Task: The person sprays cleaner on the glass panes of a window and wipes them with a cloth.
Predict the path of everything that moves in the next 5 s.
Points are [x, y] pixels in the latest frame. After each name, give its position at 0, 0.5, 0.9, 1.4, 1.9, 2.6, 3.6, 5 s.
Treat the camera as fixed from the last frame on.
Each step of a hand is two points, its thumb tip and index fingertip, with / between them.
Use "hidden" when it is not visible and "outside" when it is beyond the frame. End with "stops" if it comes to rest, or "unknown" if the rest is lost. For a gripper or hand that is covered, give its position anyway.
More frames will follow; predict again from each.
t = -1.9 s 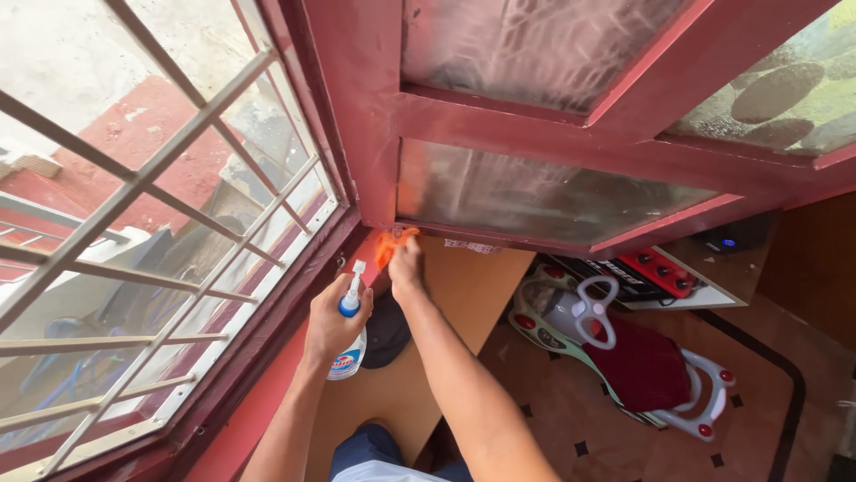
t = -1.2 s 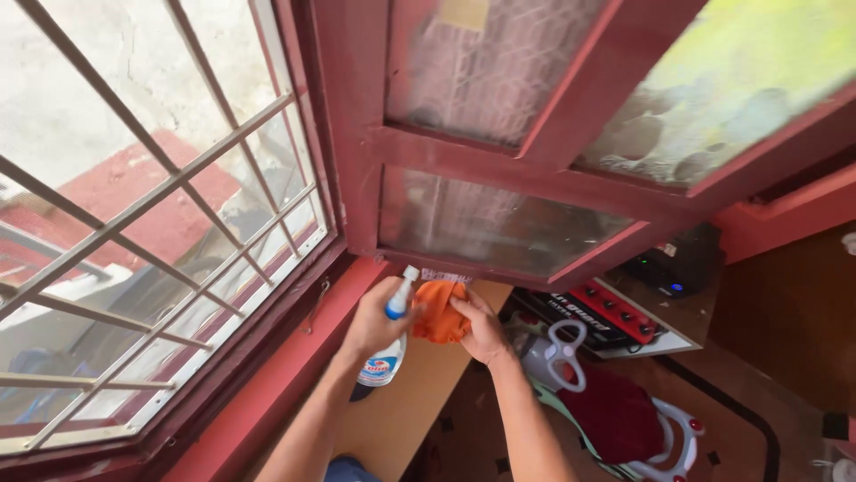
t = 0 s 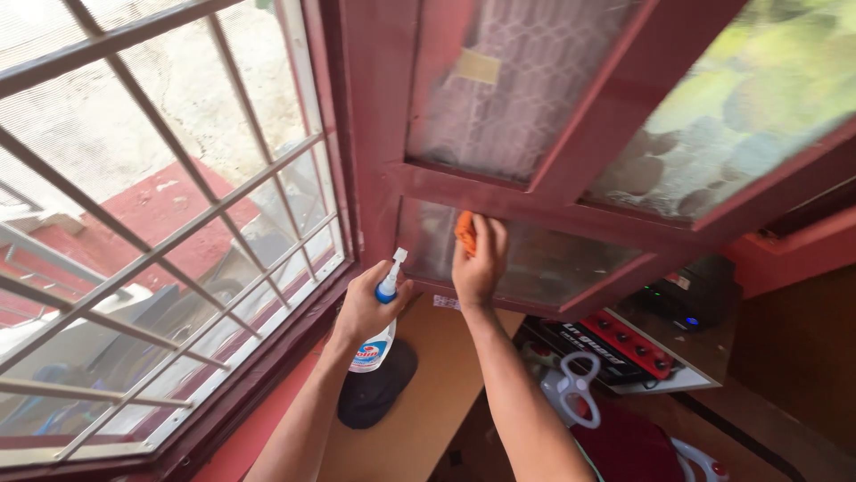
clear spray bottle with blue collar: [380, 319] [336, 327] [345, 336] [408, 338] [444, 337] [462, 337] [400, 341] [401, 337]
orange cloth: [467, 232] [389, 241] [394, 277] [495, 293] [558, 318] [610, 259] [460, 237] [518, 263]
left hand: [410, 284]/[397, 281] [362, 292]/[348, 292] [374, 302]/[363, 302] [437, 308]/[427, 303] [474, 309]/[465, 302] [492, 313]/[483, 308] [428, 308]/[416, 305] [427, 307]/[416, 306]
right hand: [464, 230]/[475, 213] [391, 251]/[391, 232] [399, 282]/[395, 273] [491, 304]/[487, 286] [567, 320]/[575, 308] [590, 269]/[612, 250] [448, 264]/[438, 236] [494, 271]/[512, 250]

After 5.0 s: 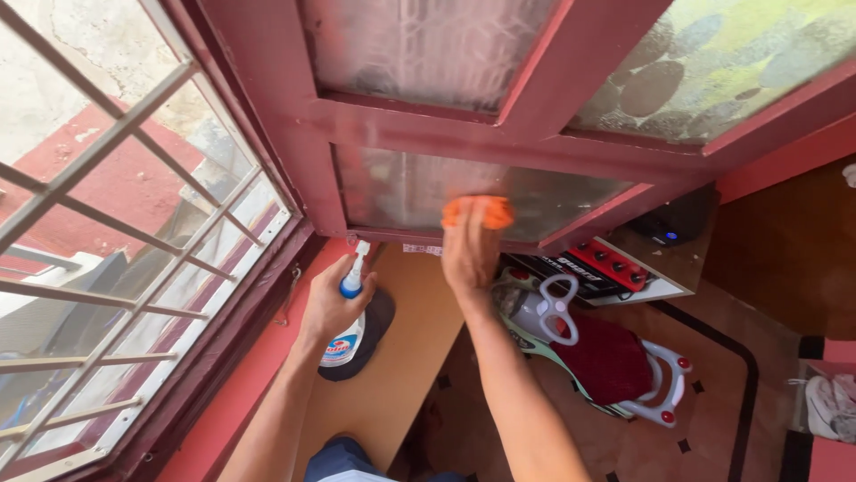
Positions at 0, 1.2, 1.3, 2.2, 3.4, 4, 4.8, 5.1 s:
clear spray bottle with blue collar: [346, 315] [252, 344] [248, 344] [345, 340] [374, 263] [261, 273] [137, 305] [163, 278]
orange cloth: [477, 213] [356, 244] [351, 241] [413, 296] [621, 157] [487, 129] [304, 96] outside
left hand: [374, 277]/[362, 276] [275, 296]/[264, 299] [271, 297]/[259, 300] [383, 294]/[361, 295] [432, 184]/[407, 190] [315, 175]/[290, 180] [156, 191]/[143, 199] [188, 153]/[164, 156]
right hand: [451, 223]/[470, 199] [323, 259]/[361, 229] [317, 260]/[355, 227] [447, 268]/[421, 249] [587, 185]/[625, 137] [473, 148]/[526, 79] [313, 144]/[242, 98] outside

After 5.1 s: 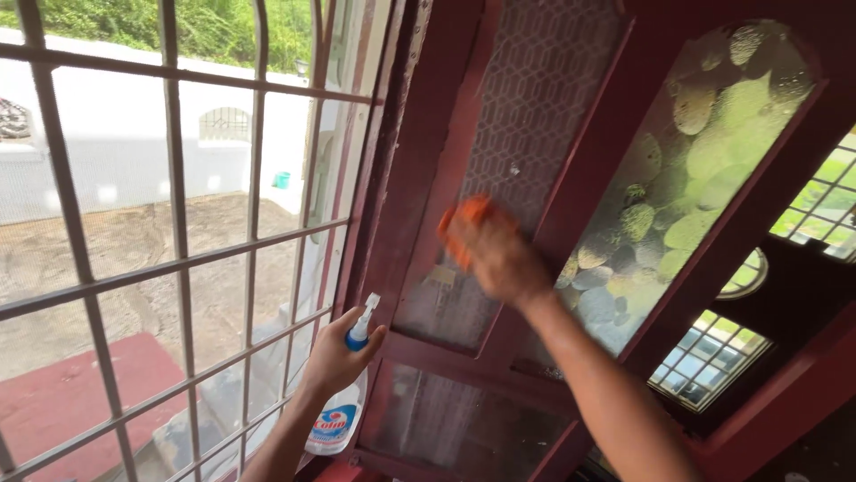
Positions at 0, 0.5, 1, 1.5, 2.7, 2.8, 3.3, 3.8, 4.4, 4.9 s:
clear spray bottle with blue collar: [345, 384] [362, 358] [350, 366] [349, 359] [387, 254] [393, 245] [432, 268] [451, 282] [491, 286] [508, 286]
orange cloth: [473, 228] [486, 176] [441, 291] [518, 165] [505, 49] [511, 20] [580, 49] [605, 193] [703, 117] [811, 81]
maroon window shutter with glass panes: [575, 208] [575, 208] [575, 208] [575, 208] [575, 208] [575, 208] [573, 214] [564, 214] [572, 219] [572, 190]
left hand: [384, 328]/[366, 330] [401, 306]/[386, 313] [388, 315]/[373, 320] [385, 311]/[373, 306] [436, 187]/[418, 172] [446, 177]/[427, 159] [478, 210]/[460, 217] [500, 226]/[484, 231] [545, 227]/[527, 235] [559, 233]/[542, 238]
right hand: [476, 249]/[456, 219] [474, 198]/[468, 162] [449, 307]/[428, 287] [503, 187]/[500, 154] [487, 84]/[488, 28] [495, 56]/outside [557, 85]/[581, 25] [586, 219]/[599, 179] [666, 120]/[702, 76] [763, 101]/[821, 54]

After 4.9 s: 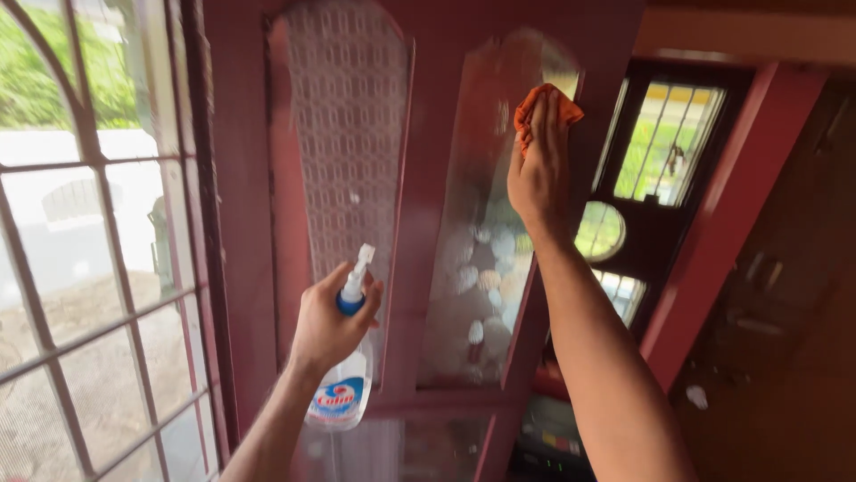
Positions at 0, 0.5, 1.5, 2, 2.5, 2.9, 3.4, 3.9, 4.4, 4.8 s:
clear spray bottle with blue collar: [345, 348] [363, 393] [344, 428] [389, 404] [386, 397] [337, 375] [291, 397] [307, 415] [315, 432] [292, 433]
orange cloth: [546, 114] [505, 305] [448, 410] [562, 269] [522, 359] [548, 213] [475, 106] [448, 214] [426, 352] [447, 118]
maroon window shutter with glass panes: [419, 228] [421, 233] [421, 234] [420, 229] [417, 242] [408, 250] [413, 248] [407, 243] [417, 237] [400, 251]
left hand: [381, 284]/[371, 291] [393, 335]/[386, 339] [375, 365]/[366, 372] [419, 350]/[411, 353] [410, 353]/[403, 355] [364, 333]/[357, 341] [321, 343]/[314, 347] [343, 345]/[335, 352] [351, 364]/[343, 371] [325, 365]/[317, 372]
right hand: [521, 133]/[545, 93] [482, 317]/[502, 286] [457, 396]/[437, 384] [538, 274]/[563, 248] [496, 364]/[528, 344] [517, 207]/[554, 178] [442, 101]/[466, 68] [424, 224]/[443, 191] [412, 370]/[424, 339] [421, 134]/[423, 101]

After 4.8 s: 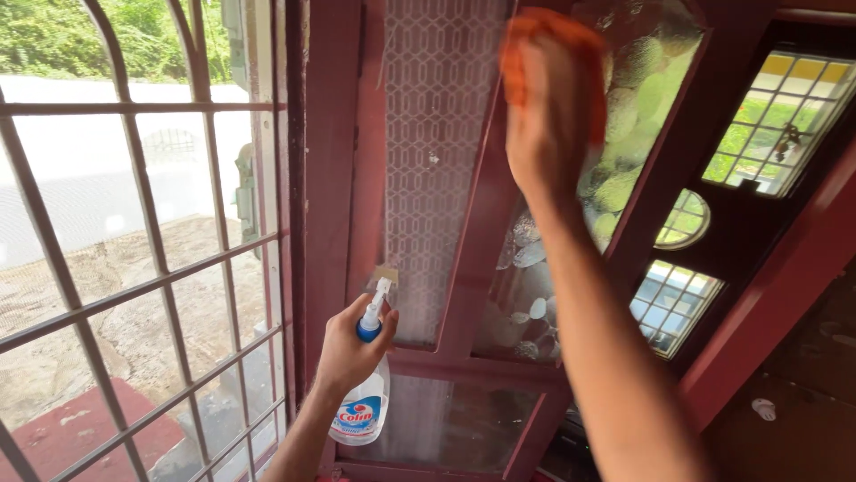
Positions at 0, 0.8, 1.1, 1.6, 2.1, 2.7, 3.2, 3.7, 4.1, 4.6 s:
clear spray bottle with blue collar: [364, 371] [357, 388] [355, 395] [358, 391] [349, 382] [335, 382] [338, 384] [382, 392] [428, 403] [436, 415]
orange cloth: [552, 67] [450, 335] [436, 349] [506, 317] [450, 343] [500, 138] [517, 90] [482, 276] [526, 307] [539, 320]
left hand: [397, 313]/[388, 319] [389, 332]/[379, 340] [388, 338]/[378, 345] [390, 333]/[380, 343] [384, 322]/[374, 330] [372, 321]/[359, 330] [373, 320]/[362, 330] [418, 336]/[404, 345] [457, 347]/[445, 346] [462, 362]/[451, 367]
right hand: [521, 85]/[529, 46] [432, 359]/[436, 342] [431, 368]/[432, 363] [526, 305]/[508, 294] [428, 369]/[431, 331] [473, 159]/[494, 115] [491, 113]/[508, 62] [464, 303]/[465, 261] [516, 333]/[515, 300] [532, 332]/[532, 312]

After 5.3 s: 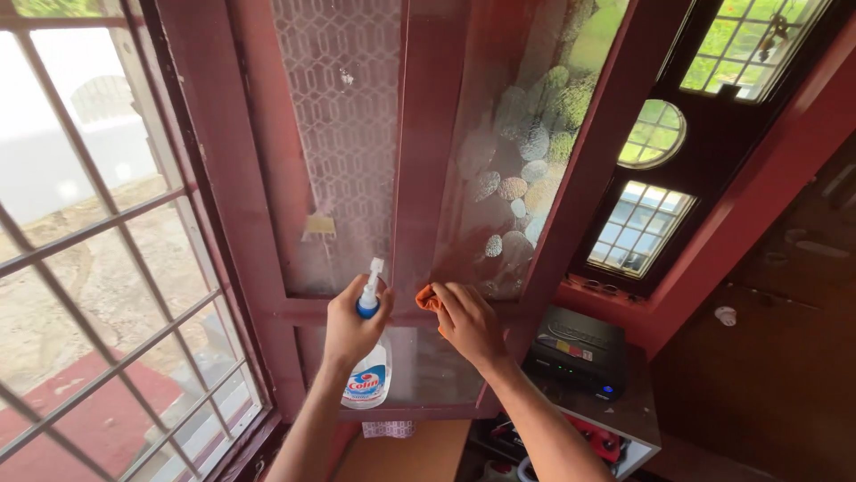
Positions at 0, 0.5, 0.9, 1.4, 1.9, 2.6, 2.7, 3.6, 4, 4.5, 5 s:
clear spray bottle with blue collar: [366, 343] [379, 330] [400, 344] [435, 363] [425, 353] [474, 320] [483, 313] [492, 300] [491, 312] [489, 323] [459, 338]
orange cloth: [431, 297] [421, 269] [440, 304] [510, 311] [472, 293] [582, 259] [574, 253] [600, 189] [572, 258] [557, 285] [519, 300]
maroon window shutter with glass panes: [428, 120] [431, 108] [417, 122] [403, 146] [425, 149] [439, 128] [438, 124] [448, 117] [433, 122] [426, 126] [435, 132]
left hand: [392, 290]/[383, 295] [395, 283]/[390, 290] [410, 294]/[403, 300] [442, 310]/[433, 318] [439, 299]/[428, 307] [495, 275]/[485, 279] [506, 267]/[497, 270] [518, 253]/[507, 257] [514, 268]/[505, 270] [511, 278]/[500, 282] [477, 291]/[469, 296]
right hand: [438, 300]/[435, 284] [429, 284]/[419, 262] [427, 329]/[415, 314] [503, 333]/[489, 320] [461, 305]/[454, 286] [568, 274]/[571, 255] [560, 270]/[565, 251] [567, 214]/[567, 185] [541, 282]/[539, 258] [534, 312]/[530, 287] [496, 310]/[497, 291]

